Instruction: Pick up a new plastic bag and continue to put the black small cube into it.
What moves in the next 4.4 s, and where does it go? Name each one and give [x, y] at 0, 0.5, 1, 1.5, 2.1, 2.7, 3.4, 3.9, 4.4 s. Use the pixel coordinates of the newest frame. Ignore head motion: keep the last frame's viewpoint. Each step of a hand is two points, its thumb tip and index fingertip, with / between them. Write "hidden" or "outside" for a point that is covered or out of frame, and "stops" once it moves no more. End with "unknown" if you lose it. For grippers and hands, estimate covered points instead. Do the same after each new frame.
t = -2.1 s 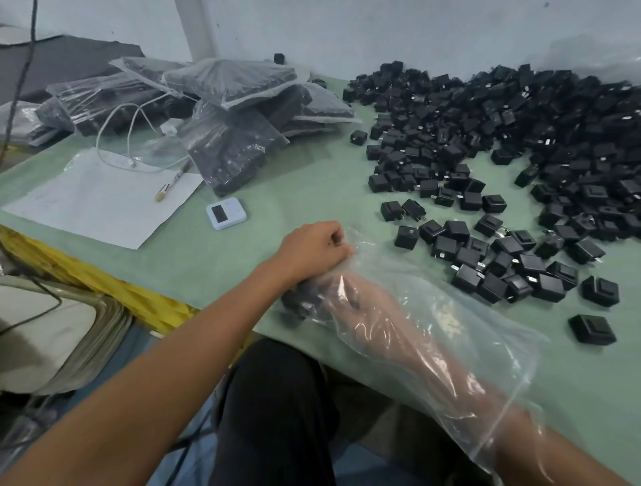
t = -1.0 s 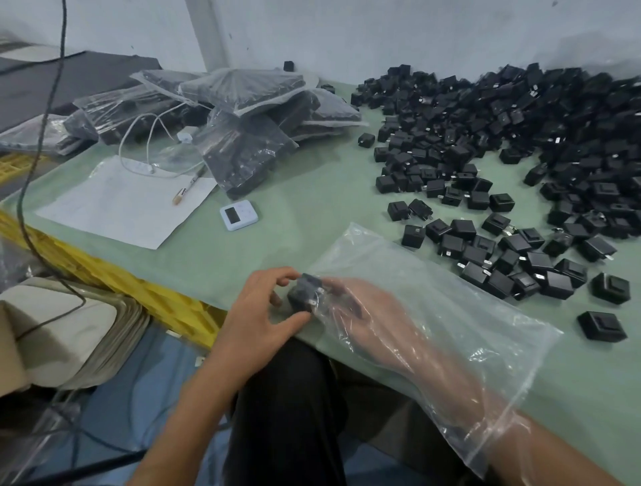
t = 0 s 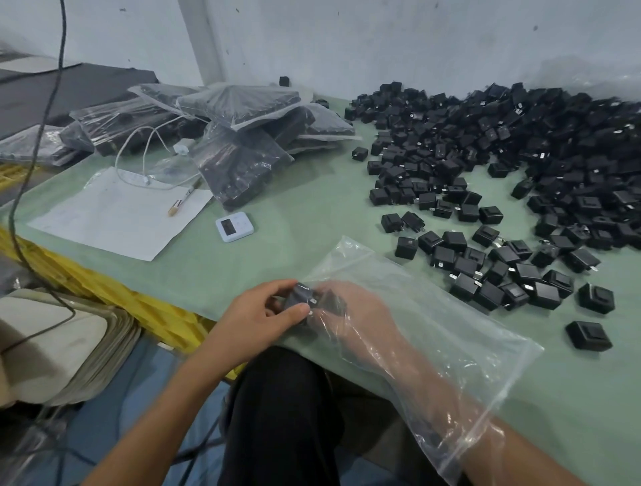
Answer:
clear plastic zip bag: [413, 349] [414, 340] [417, 346] [404, 327] [395, 323] [406, 324] [413, 336] [408, 338] [404, 327]
black cube plug adapter: [295, 300] [294, 302] [296, 306] [294, 316] [294, 315] [296, 317] [301, 314] [299, 317] [298, 319]
black cube plug adapter: [332, 304] [323, 305] [314, 305] [302, 302] stops
black cube plug adapter: [588, 336] [588, 336] [588, 336] [588, 336] [619, 366] [362, 316] [314, 288] [313, 293] [309, 292]
left hand: [304, 305]/[300, 282] [302, 315]/[298, 284] [279, 263]/[282, 271] [299, 263]/[297, 270] [300, 263]/[299, 268] [302, 263]/[300, 267] [295, 257]/[296, 268] stops
right hand: [301, 310]/[305, 298] [313, 316]/[311, 291] [309, 314]/[300, 285] [398, 348]/[376, 318] [577, 358]/[564, 340] [376, 312]/[357, 304] [329, 290]/[311, 272] [335, 298]/[318, 274] [556, 248]/[524, 251]

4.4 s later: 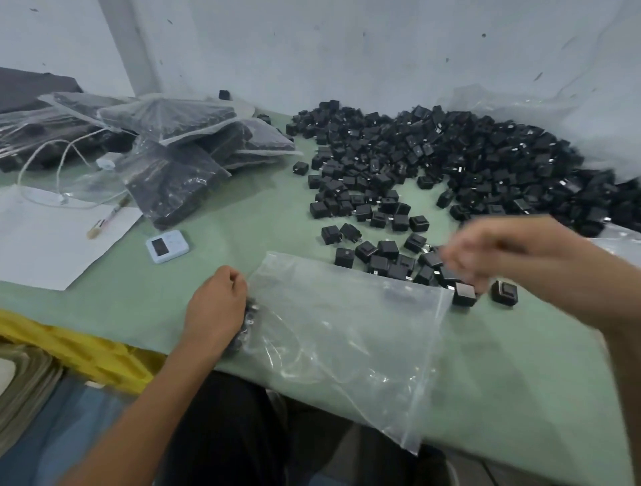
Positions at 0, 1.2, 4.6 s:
clear plastic zip bag: [346, 336] [340, 331] [360, 365]
black cube plug adapter: [344, 258] [365, 340] hidden
left hand: [237, 275]/[238, 284] [236, 276]/[239, 286] [283, 264]/[271, 292]
right hand: [443, 257]/[421, 260] [366, 356]/[353, 342] [529, 469]/[491, 458]

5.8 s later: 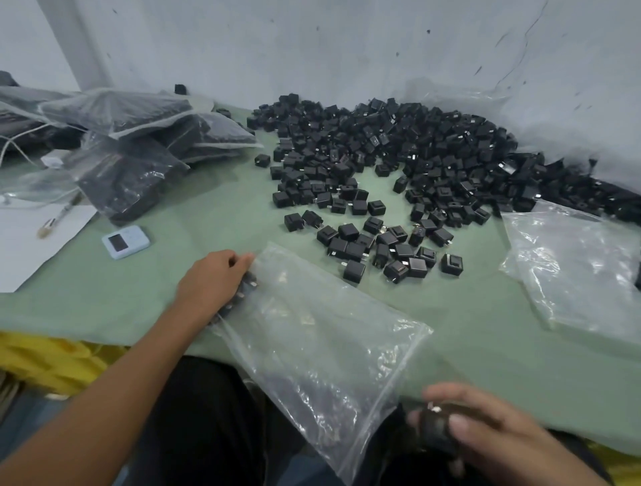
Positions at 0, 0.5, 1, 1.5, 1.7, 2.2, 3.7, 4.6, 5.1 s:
clear plastic zip bag: [320, 346] [317, 344] [322, 338] [328, 343] [327, 343] [324, 340] [320, 340] [320, 331] [320, 333]
black cube plug adapter: [437, 428] [282, 302] [270, 272] [259, 273] [255, 272] [254, 274] [255, 275] hidden hidden
black cube plug adapter: [354, 272] [354, 272] [354, 272] [354, 272] [354, 272] [354, 272] [465, 399] [272, 266] [263, 266]
right hand: [442, 437]/[419, 405] [280, 312]/[277, 303] [266, 278]/[269, 262] [265, 283]/[269, 259] [261, 280]/[258, 262] [263, 280]/[261, 260] [479, 417]/[438, 375] [275, 275]/[279, 262] [280, 267]/[277, 261]

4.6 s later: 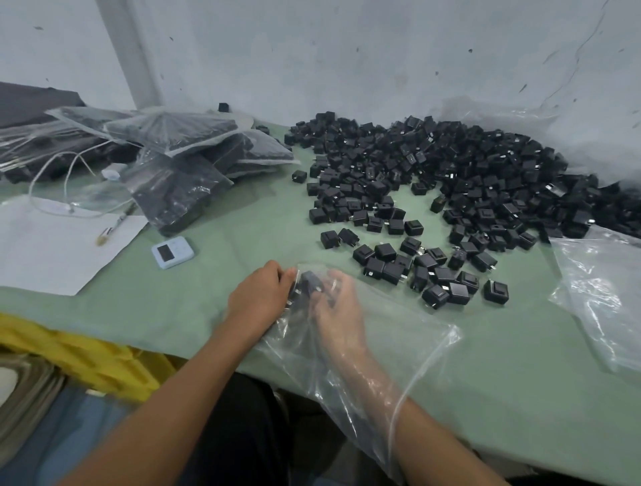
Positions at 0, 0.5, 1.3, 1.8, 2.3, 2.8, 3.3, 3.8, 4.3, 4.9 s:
black cube plug adapter: [311, 284] [301, 283] [295, 279] [292, 279] [293, 278] [293, 277] [291, 278] [295, 276] [308, 282] [299, 278]
black cube plug adapter: [435, 297] [435, 297] [435, 297] [435, 297] [476, 304] [382, 355] [310, 287] [316, 287] [325, 290] [321, 281]
left hand: [291, 264]/[280, 283] [290, 265]/[280, 282] [297, 275]/[301, 270] [295, 276]/[301, 271] [295, 275]/[301, 269] [295, 275]/[301, 268] [295, 274]/[301, 267] [294, 275]/[300, 270] [301, 274]/[312, 271] [304, 275]/[306, 265]
right hand: [313, 292]/[318, 280] [318, 286]/[314, 279] [308, 297]/[304, 272] [481, 293]/[465, 285] [488, 300]/[473, 283] [387, 359]/[375, 344] [314, 282]/[305, 281] [316, 291]/[311, 286] [316, 295]/[317, 293] [318, 286]/[321, 290]

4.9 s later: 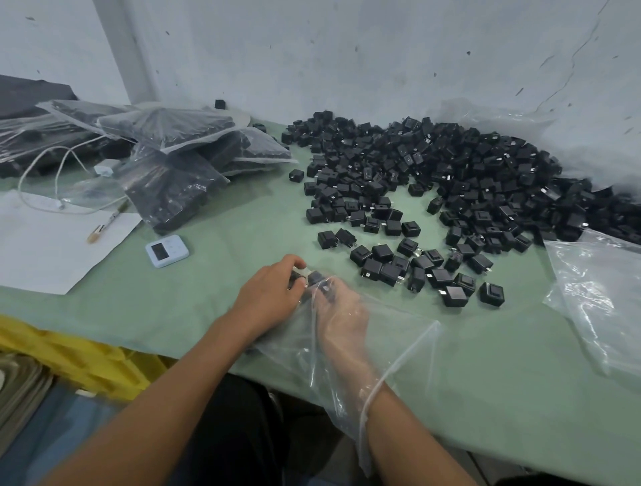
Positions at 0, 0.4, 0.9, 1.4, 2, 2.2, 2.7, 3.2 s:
clear plastic zip bag: [348, 356] [351, 352] [350, 350] [354, 344] [349, 337] [354, 336] [350, 338] [348, 339]
black cube plug adapter: [296, 279] [293, 278] [289, 278] [287, 275] [284, 273] [292, 275] [291, 272] [284, 277]
black cube plug adapter: [319, 282] [311, 277] [307, 274] [304, 272] [297, 265] [299, 265] [301, 260] [295, 265]
left hand: [301, 276]/[303, 265] [300, 276]/[292, 256] [301, 275]/[288, 277] [302, 273]/[279, 258] [303, 271]/[276, 260] [304, 277]/[289, 270] [295, 243]/[290, 274] [304, 255]/[295, 264]
right hand: [316, 287]/[318, 291] [319, 286]/[315, 272] [313, 290]/[306, 271] [315, 297]/[313, 267] [301, 304]/[303, 264] [307, 299]/[309, 270] [315, 276]/[306, 258] [287, 294]/[286, 260]

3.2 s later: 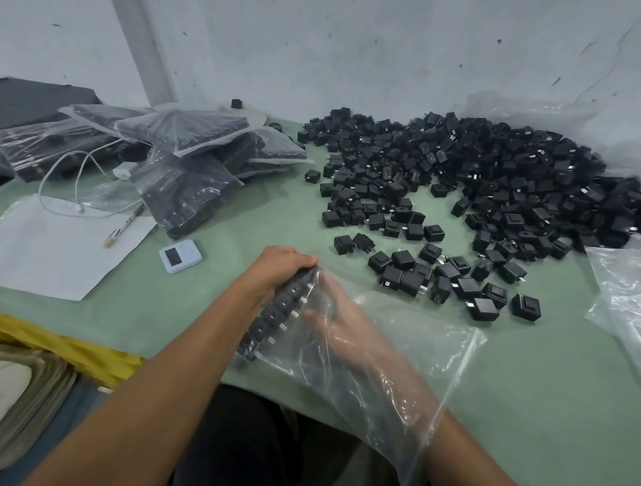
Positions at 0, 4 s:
clear plastic zip bag: [366, 356] [351, 362]
left hand: [319, 263]/[310, 272] [473, 379]/[481, 364]

